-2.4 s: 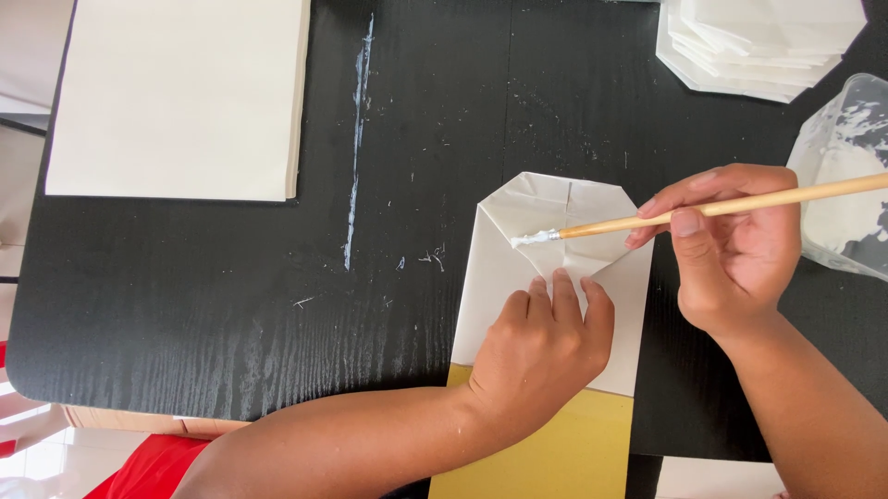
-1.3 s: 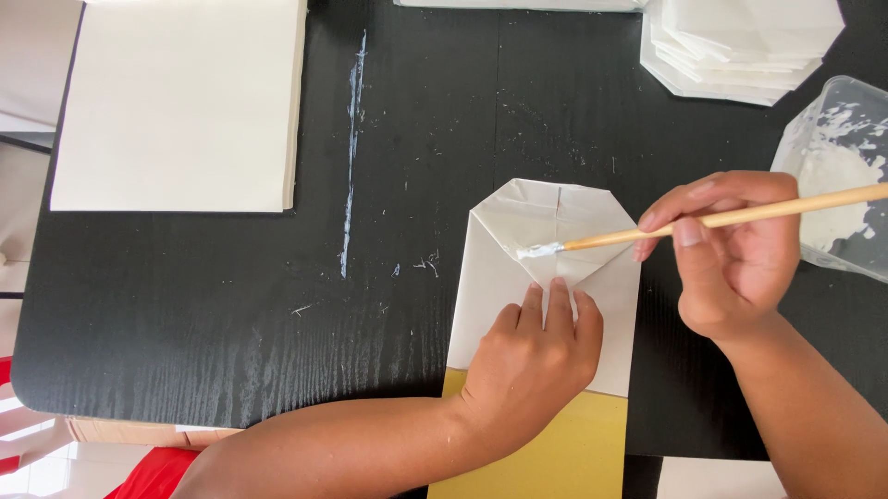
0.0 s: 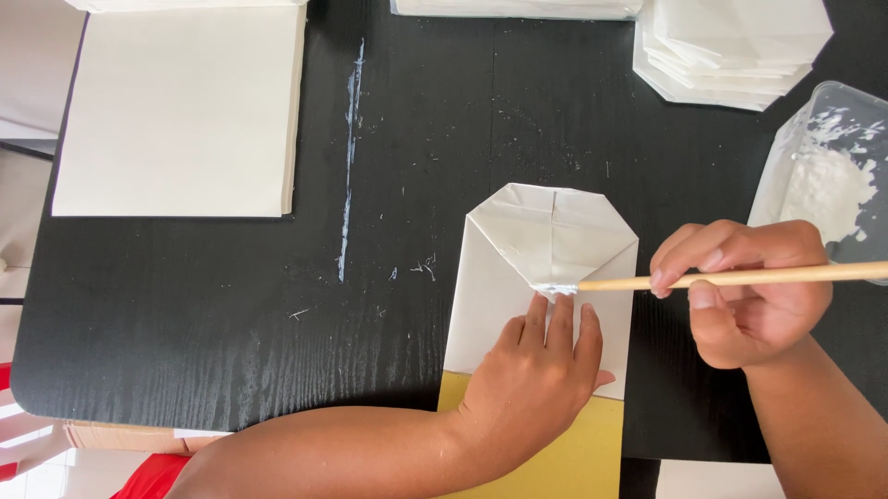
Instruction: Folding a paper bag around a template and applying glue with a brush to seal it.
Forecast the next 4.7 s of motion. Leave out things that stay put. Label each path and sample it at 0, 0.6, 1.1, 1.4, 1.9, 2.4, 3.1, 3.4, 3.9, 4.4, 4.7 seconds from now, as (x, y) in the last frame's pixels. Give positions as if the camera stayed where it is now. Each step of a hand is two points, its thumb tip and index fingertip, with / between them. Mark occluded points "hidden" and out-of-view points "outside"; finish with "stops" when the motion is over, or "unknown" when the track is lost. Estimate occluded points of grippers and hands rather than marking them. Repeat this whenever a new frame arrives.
wooden glue brush: (721, 279) (734, 191) (744, 199) (751, 211) (757, 208) (767, 199) (786, 210) (795, 221) (814, 201) outside outside
left hand: (610, 375)/(585, 312) (614, 380)/(569, 364) (524, 264)/(523, 266) (525, 257)/(512, 272) (532, 264)/(539, 266) (539, 273)/(555, 279) (542, 277)/(557, 278) (542, 278)/(558, 277) (539, 277)/(555, 277) (533, 275)/(563, 249) (537, 259)/(563, 214)
right hand: (696, 280)/(720, 265) (693, 188)/(712, 182) (702, 188)/(733, 187) (704, 197)/(737, 199) (724, 187)/(757, 190) (706, 194)/(735, 194) (716, 198)/(748, 197) (724, 203)/(755, 205) (737, 186)/(771, 187) outside outside

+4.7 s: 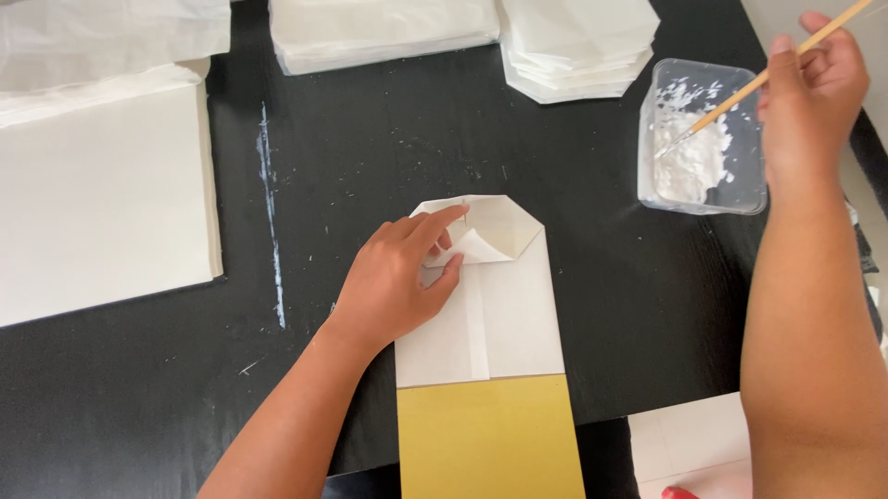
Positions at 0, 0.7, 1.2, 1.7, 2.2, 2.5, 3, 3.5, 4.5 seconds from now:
wooden glue brush: (763, 78) (708, 109) stops
left hand: (454, 258)/(464, 213) (447, 265)/(454, 215) (435, 264)/(444, 233) (418, 256)/(446, 252) (458, 289)/(445, 241) (473, 295)/(459, 241) (473, 277)/(458, 231) (459, 329)/(437, 257) (491, 289)/(470, 245)

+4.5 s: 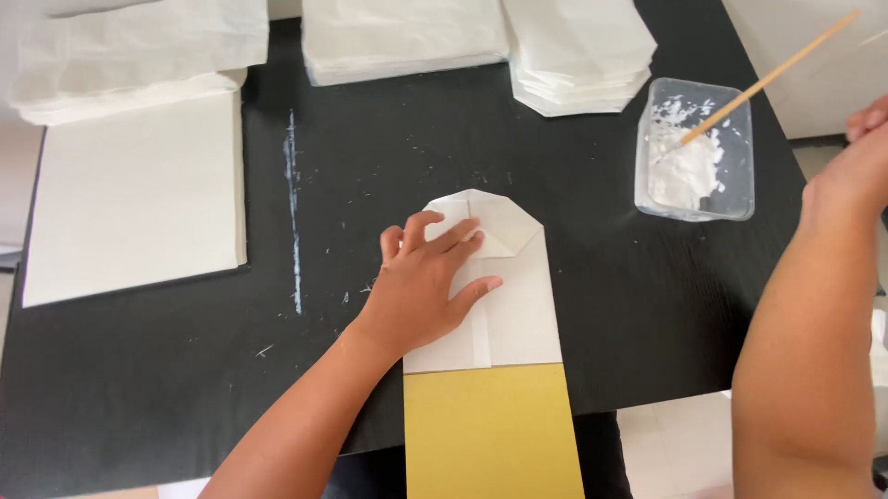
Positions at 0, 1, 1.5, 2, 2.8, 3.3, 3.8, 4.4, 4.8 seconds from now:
wooden glue brush: (759, 86) (746, 109) (744, 111) (752, 115) (738, 117) (767, 116) (805, 91) (558, 121) (532, 138)
left hand: (495, 282)/(476, 242) (497, 291)/(482, 242) (491, 284)/(480, 251) (484, 284)/(478, 249) (484, 278)/(476, 249) (490, 280)/(480, 231) (529, 272)/(501, 205) (551, 269)/(501, 200) (553, 270)/(502, 200)
right hand: (887, 113)/(879, 125) (752, 85)/(755, 89) (735, 101)/(737, 99) (776, 74)/(791, 86) (759, 76)/(773, 93) (819, 60)/(831, 75) (865, 56)/(849, 75) (551, 112)/(562, 105) (512, 137)/(523, 128)

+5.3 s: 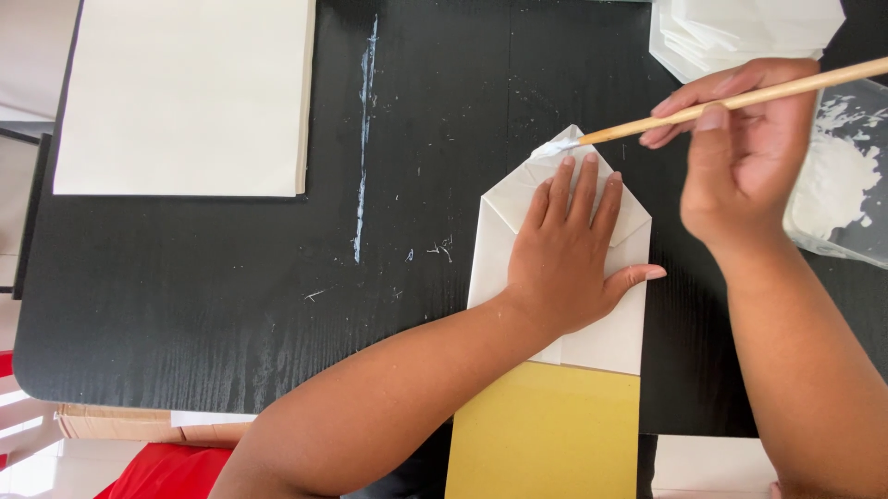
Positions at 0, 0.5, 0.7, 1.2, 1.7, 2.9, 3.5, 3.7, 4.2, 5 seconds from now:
wooden glue brush: (721, 105) (733, 103) (738, 97) (740, 77) (760, 65) (760, 86) (766, 77) (772, 75) (767, 109) (758, 110)
right hand: (707, 99)/(728, 91) (688, 105)/(704, 95) (709, 90)/(723, 85) (702, 78)/(717, 73) (750, 47)/(766, 57) (768, 65)/(789, 66) (781, 48)/(796, 63) (760, 56)/(777, 68) (715, 97)/(746, 91) (689, 105)/(712, 97)

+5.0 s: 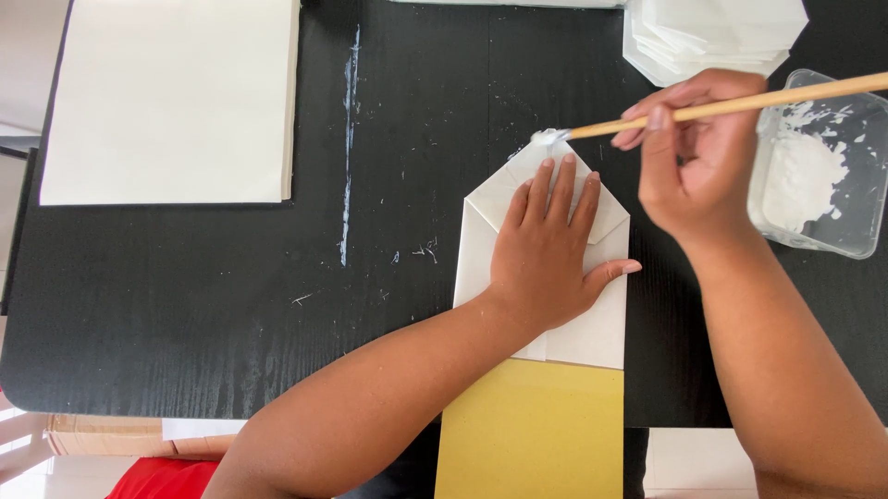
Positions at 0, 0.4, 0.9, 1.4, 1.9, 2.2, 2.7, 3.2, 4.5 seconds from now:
wooden glue brush: (719, 108) (730, 100) (735, 126) (753, 190) (765, 192) (766, 178) (866, 116) outside (886, 146)
left hand: (636, 266)/(593, 175) (636, 263)/(593, 174) (632, 266)/(576, 197) (625, 268)/(575, 194) (609, 261)/(577, 187) (613, 263)/(578, 187) (602, 241)/(563, 210) (586, 205)/(562, 169) (537, 232)/(559, 157)
right hand: (655, 105)/(676, 96) (709, 82)/(744, 74) (703, 123)/(738, 116) (690, 174)/(717, 170) (700, 180)/(725, 173) (693, 161)/(721, 159) outside outside (558, 236)/(579, 168)

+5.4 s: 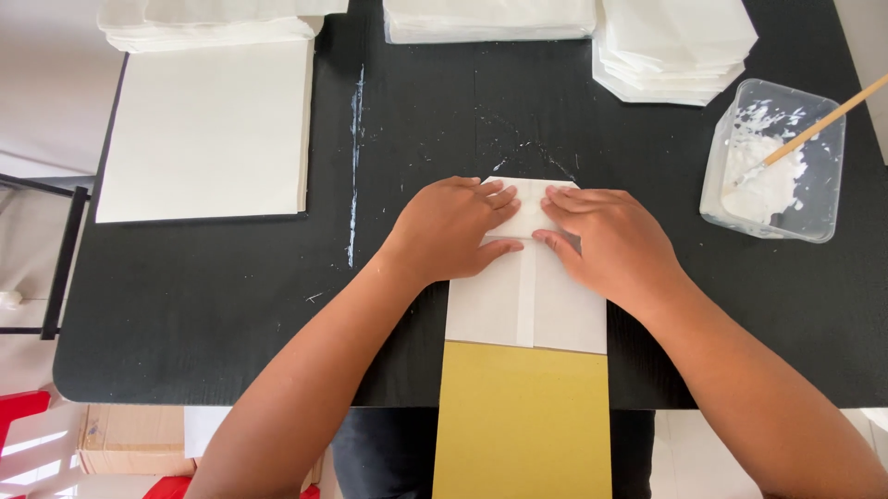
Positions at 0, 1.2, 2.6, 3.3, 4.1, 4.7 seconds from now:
white paper bag: (527, 263) (536, 263) (542, 262) (541, 262) (554, 287) (539, 169)
yellow template board: (523, 423) (546, 424) (562, 423) (561, 424) (515, 453) (361, 300)
left hand: (517, 245)/(515, 207) (522, 251)/(521, 210) (517, 246)/(513, 211) (495, 188)/(498, 188) (556, 194)/(551, 202) (322, 262)/(339, 248)
right hand: (547, 238)/(543, 209) (543, 234)/(535, 213) (544, 249)/(532, 211) (553, 196)/(562, 165) (566, 196)/(564, 199) (695, 131)/(736, 131)

